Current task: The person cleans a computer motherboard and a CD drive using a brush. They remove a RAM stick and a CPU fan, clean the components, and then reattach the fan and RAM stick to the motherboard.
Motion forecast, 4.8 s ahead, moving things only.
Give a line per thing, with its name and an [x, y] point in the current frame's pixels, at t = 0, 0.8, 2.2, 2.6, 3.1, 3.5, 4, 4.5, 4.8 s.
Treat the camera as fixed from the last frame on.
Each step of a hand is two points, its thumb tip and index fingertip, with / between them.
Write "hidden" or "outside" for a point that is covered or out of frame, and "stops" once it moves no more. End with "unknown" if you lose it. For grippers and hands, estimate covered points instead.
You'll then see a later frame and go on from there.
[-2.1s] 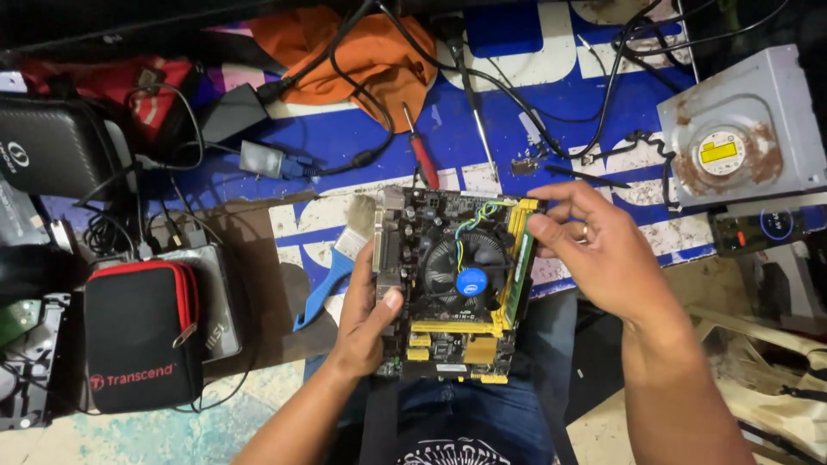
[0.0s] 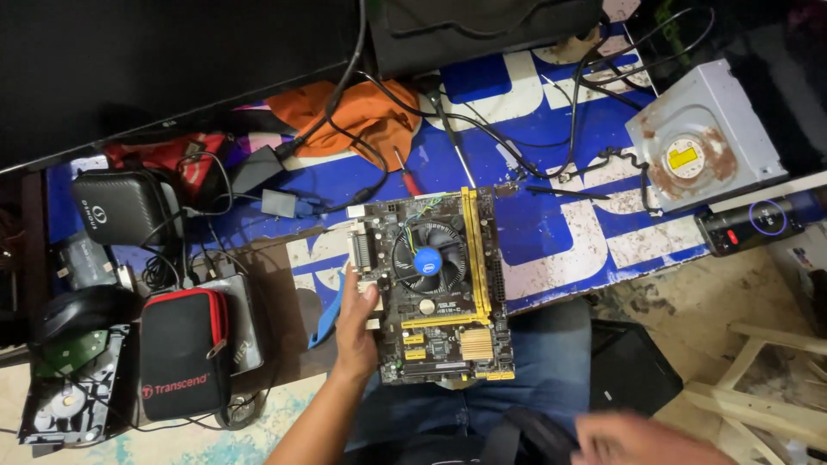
motherboard with CPU fan: [433, 284] [426, 287] [432, 291] [427, 291] [426, 290] [416, 284] [421, 284] [420, 281] [425, 278]
black cable: [566, 192] [566, 203] [557, 167] [588, 74] [609, 91] stops
left hand: [370, 292]/[350, 264] [374, 311]/[366, 287] [373, 296]/[351, 270] [367, 297]/[346, 272] [367, 300]/[352, 279] [352, 297]/[338, 278] [366, 315]/[359, 296] [356, 290]/[342, 269] [369, 277]/[345, 254]

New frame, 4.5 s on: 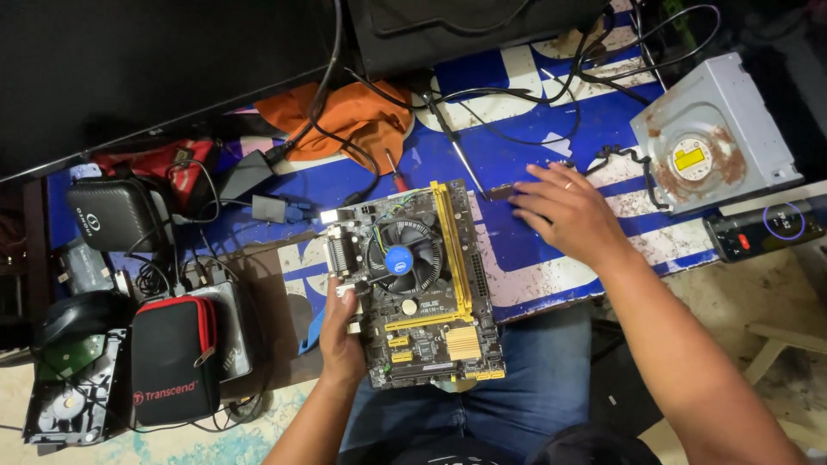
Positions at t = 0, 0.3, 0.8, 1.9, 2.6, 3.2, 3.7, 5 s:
motherboard with CPU fan: [413, 285] [413, 286] [407, 326] [371, 318] [399, 320] [391, 295] [401, 311] [372, 255]
blue-handled paintbrush: [311, 331] [311, 331] [311, 331] [311, 331] [311, 331] [311, 331] [311, 331] [251, 302]
long black-handled screwdriver: [452, 138] [452, 138] [441, 128] [436, 115] [543, 183] [669, 369] [772, 253] [495, 241]
left hand: [346, 296]/[336, 273] [356, 284]/[335, 260] [385, 309]/[386, 253] [360, 300]/[371, 249] [387, 276]/[375, 241] [360, 255]/[335, 217] [371, 280]/[335, 229] [389, 285]/[383, 265]
right hand: [521, 214]/[512, 198] [557, 173]/[564, 169] [464, 158]/[478, 153] [474, 117]/[463, 100] [608, 221]/[590, 216] [753, 353]/[741, 365] [740, 244]/[718, 230] [298, 275]/[280, 270]

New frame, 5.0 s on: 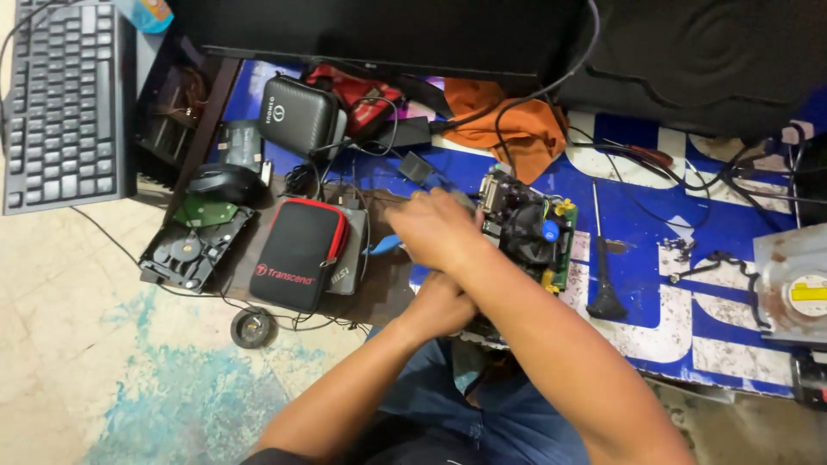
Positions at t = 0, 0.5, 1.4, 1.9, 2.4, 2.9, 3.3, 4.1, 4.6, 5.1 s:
rusty silver CD drive: [795, 284] [795, 284] outside [647, 378] [598, 375] [528, 298] [527, 273] [536, 259] [510, 308] [560, 361]
blue-handled paintbrush: [392, 240] [619, 175] outside outside outside [732, 426] [675, 424] [624, 451] [764, 427] outside
left hand: [490, 283]/[488, 263] [482, 245]/[469, 203] [492, 280]/[464, 221] [629, 412]/[650, 330] [609, 432]/[609, 376] [525, 321]/[512, 284] [511, 297]/[493, 259] [509, 295]/[493, 255] [466, 303]/[501, 281] [540, 447]/[573, 432]
right hand: [411, 238]/[400, 226] [580, 171]/[572, 171] outside [728, 426]/[770, 386] outside [718, 460]/[701, 436] [706, 425]/[674, 414] outside outside/[799, 464] outside

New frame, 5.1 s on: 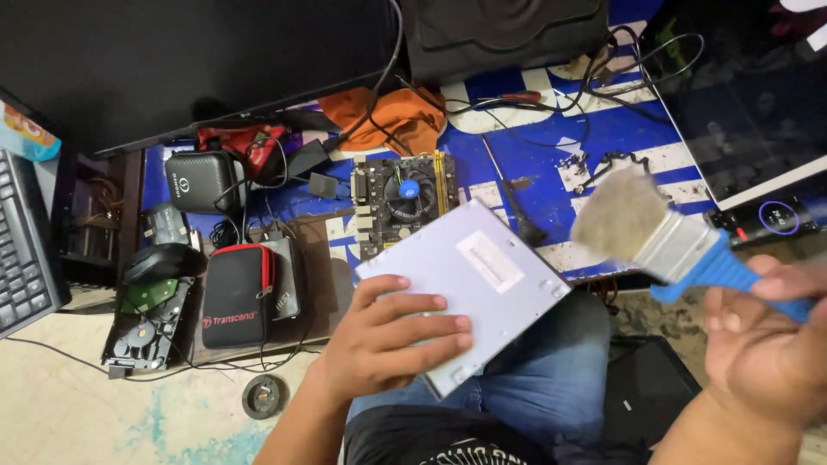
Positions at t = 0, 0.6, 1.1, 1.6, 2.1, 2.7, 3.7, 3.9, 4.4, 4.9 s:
rusty silver CD drive: [463, 291] [471, 296] [458, 300] [519, 312] [674, 145] [644, 122] [654, 99] stops
blue-handled paintbrush: [698, 258] [600, 175] [718, 202] [592, 256] [778, 99] [708, 67] [659, 144] [667, 149] [653, 161] [653, 161]
long black-handled screwdriver: [510, 194] [510, 194] [510, 194] [510, 194] [510, 194] [510, 194] [510, 194] [510, 194] [512, 190] [605, 171]
left hand: [431, 357]/[464, 336] [458, 349]/[462, 353] [421, 355]/[420, 331] [488, 332]/[482, 299] [425, 293]/[394, 261] [393, 280]/[379, 261] stops
right hand: [822, 297]/[751, 295] [619, 181]/[590, 192] [719, 265]/[699, 248] [556, 333]/[586, 313] [708, 182]/[730, 170] [669, 127]/[685, 107] [682, 175]/[662, 160] [689, 182]/[676, 165] [529, 230]/[528, 204] [627, 222]/[613, 209]

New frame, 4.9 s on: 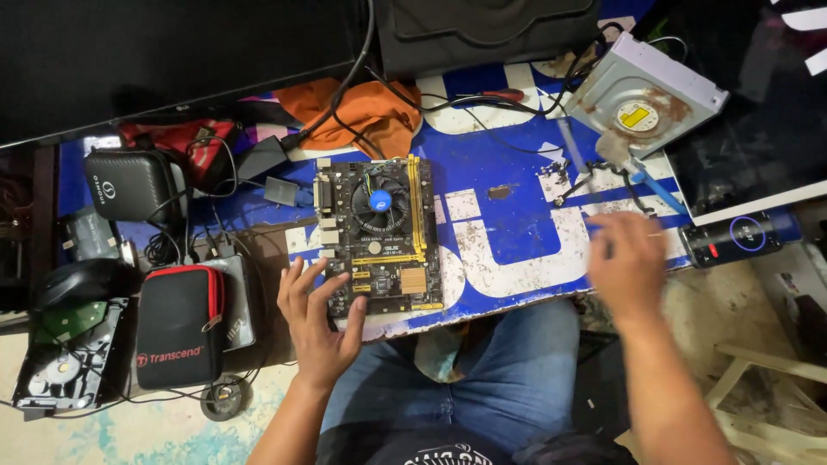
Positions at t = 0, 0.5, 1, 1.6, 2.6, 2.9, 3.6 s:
motherboard with CPU fan: [379, 234] [371, 240] [374, 236] [387, 235] outside outside outside
long black-handled screwdriver: [584, 181] [643, 182] stops
left hand: [364, 298]/[348, 278] [338, 289]/[314, 262] [337, 246]/[299, 211] [368, 239]/[332, 201] outside outside outside
right hand: [604, 235]/[591, 221] [666, 223]/[658, 199] [564, 304]/[560, 297] [550, 313]/[546, 309] [359, 291]/[350, 264] [336, 236]/[331, 218] [338, 214]/[326, 217]

